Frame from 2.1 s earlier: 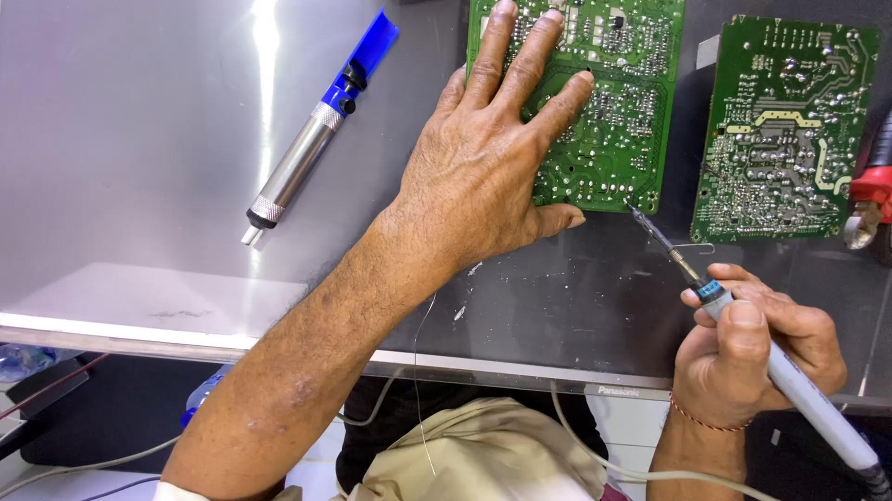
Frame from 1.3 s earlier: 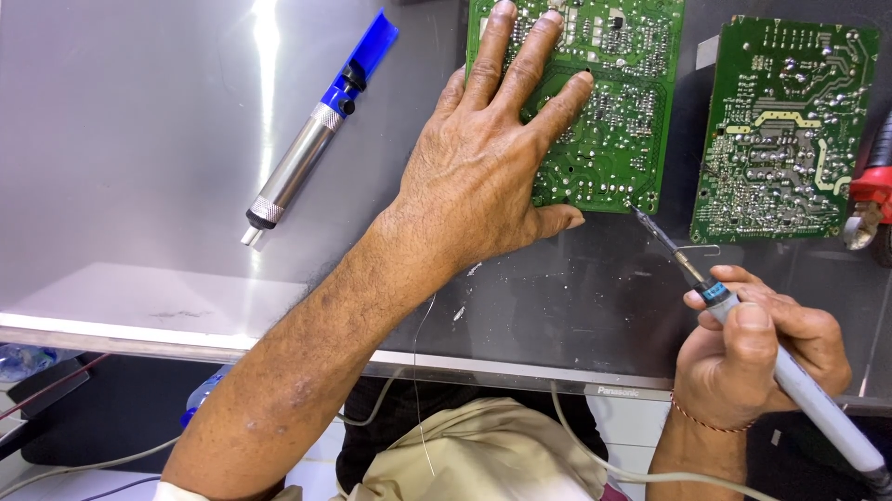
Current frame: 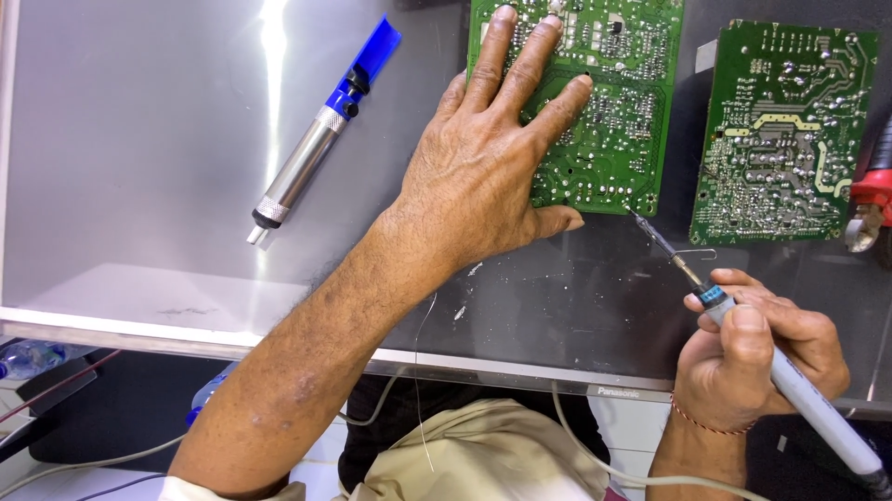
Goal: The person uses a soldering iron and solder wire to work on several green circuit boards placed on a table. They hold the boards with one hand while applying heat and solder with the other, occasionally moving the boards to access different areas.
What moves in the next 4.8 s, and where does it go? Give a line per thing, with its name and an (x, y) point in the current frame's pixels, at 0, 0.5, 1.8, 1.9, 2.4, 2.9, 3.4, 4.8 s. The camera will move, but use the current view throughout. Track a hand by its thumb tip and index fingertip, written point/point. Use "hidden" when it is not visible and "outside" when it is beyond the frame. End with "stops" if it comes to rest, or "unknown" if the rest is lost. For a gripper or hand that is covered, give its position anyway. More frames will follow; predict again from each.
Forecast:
grey-blue soldering iron: (761, 352) (832, 256) (813, 183) (806, 185) (794, 179) (808, 173) (845, 156) (861, 197)
left hand: (572, 224)/(584, 79) (575, 237)/(587, 43) (554, 209)/outside (572, 177)/outside (569, 193)/(574, 28) (607, 186)/(582, 50) (617, 186)/(589, 50) (588, 120)/(563, 1)
right hand: (746, 306)/(749, 319) (870, 275)/(810, 286) (798, 141)/(791, 152) (785, 144)/(772, 150) (768, 143)/(761, 157) (792, 145)/(796, 153) (811, 115)/(802, 124) (814, 166)/(781, 141)

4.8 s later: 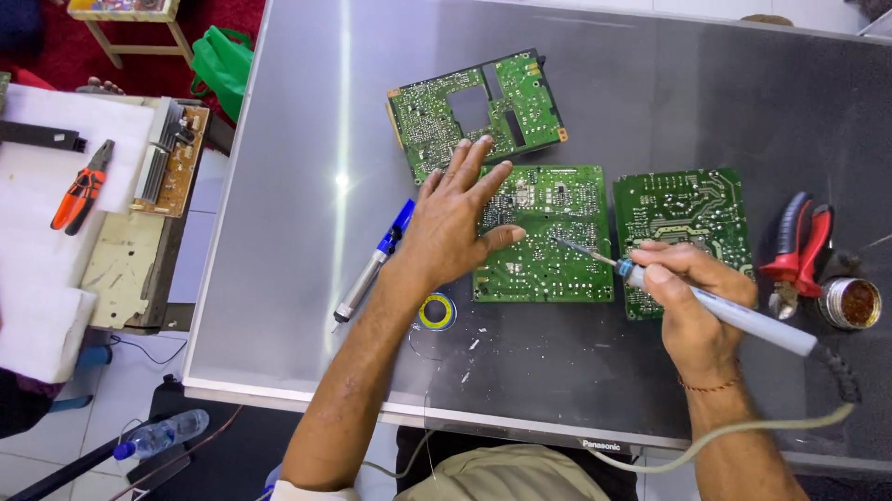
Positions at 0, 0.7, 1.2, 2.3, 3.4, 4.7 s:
grey-blue soldering iron: (683, 294) (663, 321) (658, 319) (763, 362) (814, 463) (829, 464)
square bright green circuit board: (541, 234) (541, 234) (541, 234) (541, 234) (632, 326) (658, 335)
dark green circuit board with pale traces: (683, 242) (683, 242) (683, 242) (683, 242) (768, 340) (793, 355)
left hand: (524, 234)/(507, 161) (532, 295)/(527, 209) (531, 294)/(526, 208) (533, 291)/(523, 194) (611, 415)/(632, 350) (644, 417)/(669, 358)
right hand: (655, 273)/(638, 255) (645, 294)/(654, 307) (640, 290)/(646, 300) (795, 377)/(774, 330) (737, 446)/(780, 434) (761, 449)/(802, 443)

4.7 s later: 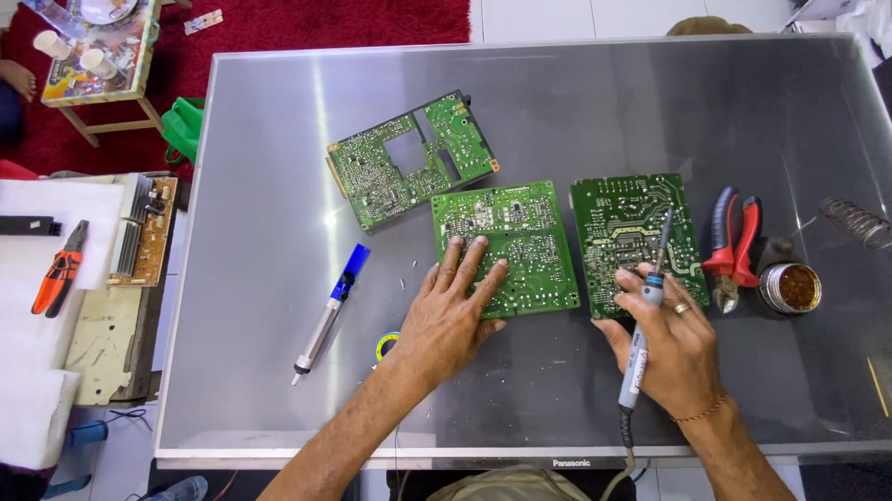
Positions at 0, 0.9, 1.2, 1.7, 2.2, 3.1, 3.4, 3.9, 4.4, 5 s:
grey-blue soldering iron: (647, 313) (663, 316) (662, 310) (660, 302) (648, 286) (593, 194) (520, 184) (494, 189) (625, 241) (677, 264)
square bright green circuit board: (505, 250) (541, 233) (541, 233) (541, 233) (541, 233) (541, 233) (541, 233) (541, 233) (544, 235) (592, 253)
dark green circuit board with pale traces: (637, 245) (645, 243) (641, 240) (640, 231) (637, 221) (607, 154) (540, 143) (507, 139) (511, 143) (548, 162)
green circuit board with cutouts and black frame: (411, 160) (411, 160) (424, 155) (423, 192) (433, 245) (417, 251) (422, 249) (427, 250) (424, 252) (460, 274)
left hand: (501, 323)/(503, 261) (424, 221)/(368, 123) (408, 230)/(366, 115) (376, 296)/(335, 159) (391, 343)/(368, 219) (371, 350)/(346, 228) (368, 344)/(351, 226) (379, 342)/(368, 224) (389, 342)/(376, 223) (424, 359)/(422, 238)
right hand: (596, 320)/(619, 300) (612, 316)/(636, 298) (610, 311)/(634, 292) (607, 298)/(634, 278) (598, 283)/(623, 262) (566, 202)/(571, 188) (502, 195)/(502, 186) (469, 207)/(474, 183) (571, 253)/(603, 224) (617, 275)/(656, 242)

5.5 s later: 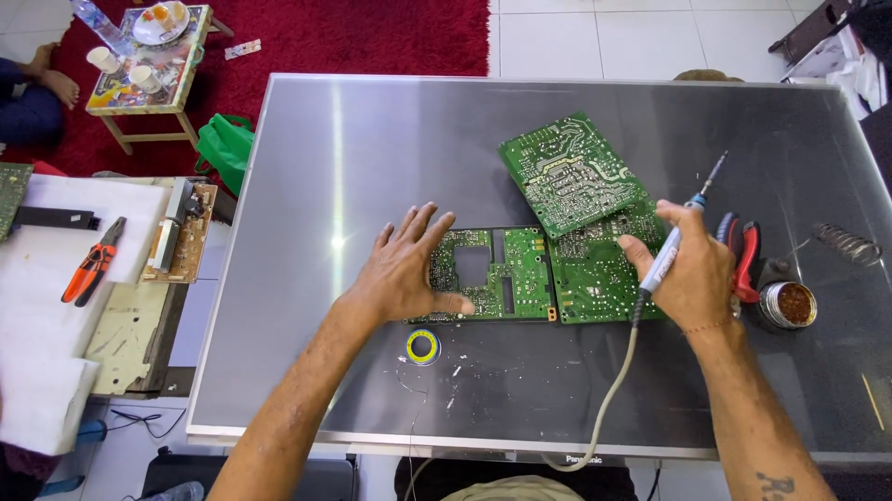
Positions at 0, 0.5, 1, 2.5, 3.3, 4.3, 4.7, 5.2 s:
grey-blue soldering iron: (680, 230) (651, 195) (581, 205) (679, 312) (640, 361) (608, 369) (591, 364) (578, 365)
dark green circuit board with pale traces: (573, 174) (571, 166) (518, 161) (512, 168) stops
yellow and blue spool of solder wire: (422, 347) (422, 347) (422, 347) (422, 347) (416, 351) (371, 342) hidden hidden
left hand: (475, 312)/(451, 213) (548, 207)/(518, 176) (484, 191)/(468, 162) (461, 290)/(443, 227) (427, 363)/(407, 338) (434, 322)/(450, 315) (429, 325)/(438, 317) (415, 324)/(430, 319)
right hand: (625, 242)/(660, 212) (608, 208)/(632, 184) (551, 226)/(555, 196) (675, 303)/(661, 289) (627, 347)/(623, 338) (600, 358)/(595, 348) (585, 353)/(579, 344) (569, 356)/(564, 345)

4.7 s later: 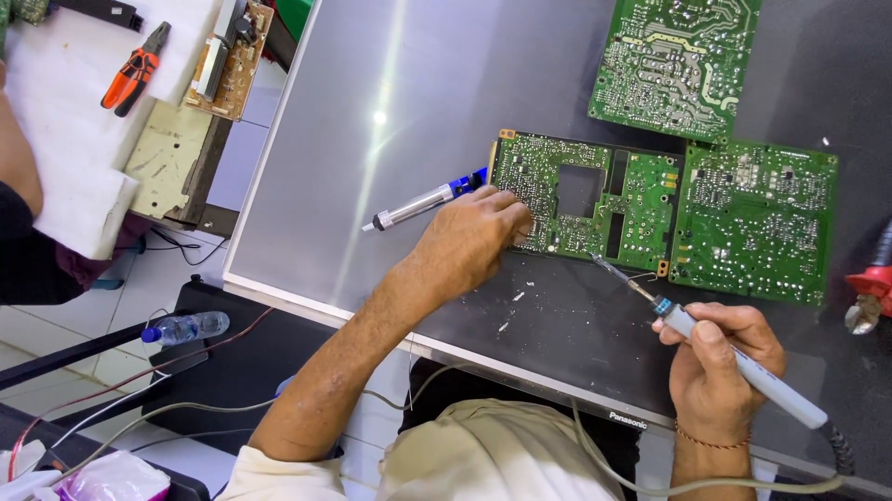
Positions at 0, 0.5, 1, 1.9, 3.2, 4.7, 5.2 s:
grey-blue soldering iron: (705, 340) (687, 336) (663, 332) (651, 325) (749, 384) (726, 380) (726, 379)
left hand: (505, 238)/(520, 232) (491, 233)/(510, 232) (481, 235)/(519, 220) (484, 232)/(513, 225) (515, 259)/(518, 188) (371, 295)/(403, 268) (423, 370)/(407, 363)
right hand: (703, 326)/(693, 312) (681, 324)/(674, 308) (658, 318)/(652, 303) (641, 309)/(639, 295) (755, 373)/(741, 356) (728, 367)/(719, 357) (731, 370)/(722, 355)

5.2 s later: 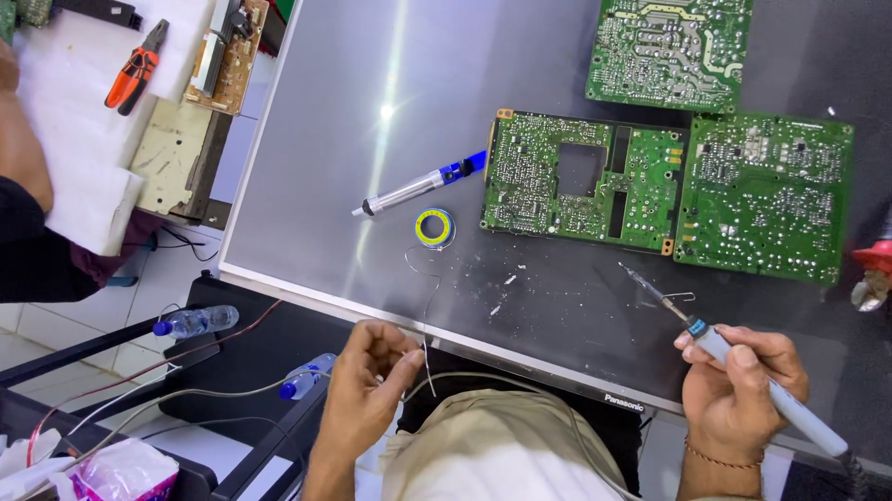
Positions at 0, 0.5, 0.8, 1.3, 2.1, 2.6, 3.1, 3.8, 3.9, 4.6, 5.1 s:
grey-blue soldering iron: (732, 359) (733, 359) (733, 353) (767, 338) (779, 260) (744, 269) (727, 267) (726, 267) (725, 267) (728, 267) (716, 272)
left hand: (419, 355)/(404, 348) (464, 346)/(474, 320) (464, 233)/(490, 213) (564, 174)/(556, 181) (544, 200)/(554, 201) (546, 197)/(549, 201) (551, 197)/(549, 200) (555, 197)/(551, 201) (554, 195)/(550, 199) (547, 195)/(545, 199) (544, 201)/(546, 203)
right hand: (736, 349)/(727, 334) (735, 348)/(726, 333) (738, 343)/(728, 332) (772, 330)/(766, 318) (764, 237)/(761, 247) (729, 246)/(736, 243) (710, 247)/(716, 244) (704, 242)/(712, 241) (705, 243)/(712, 242) (711, 245)/(722, 239) (694, 249)/(701, 244)

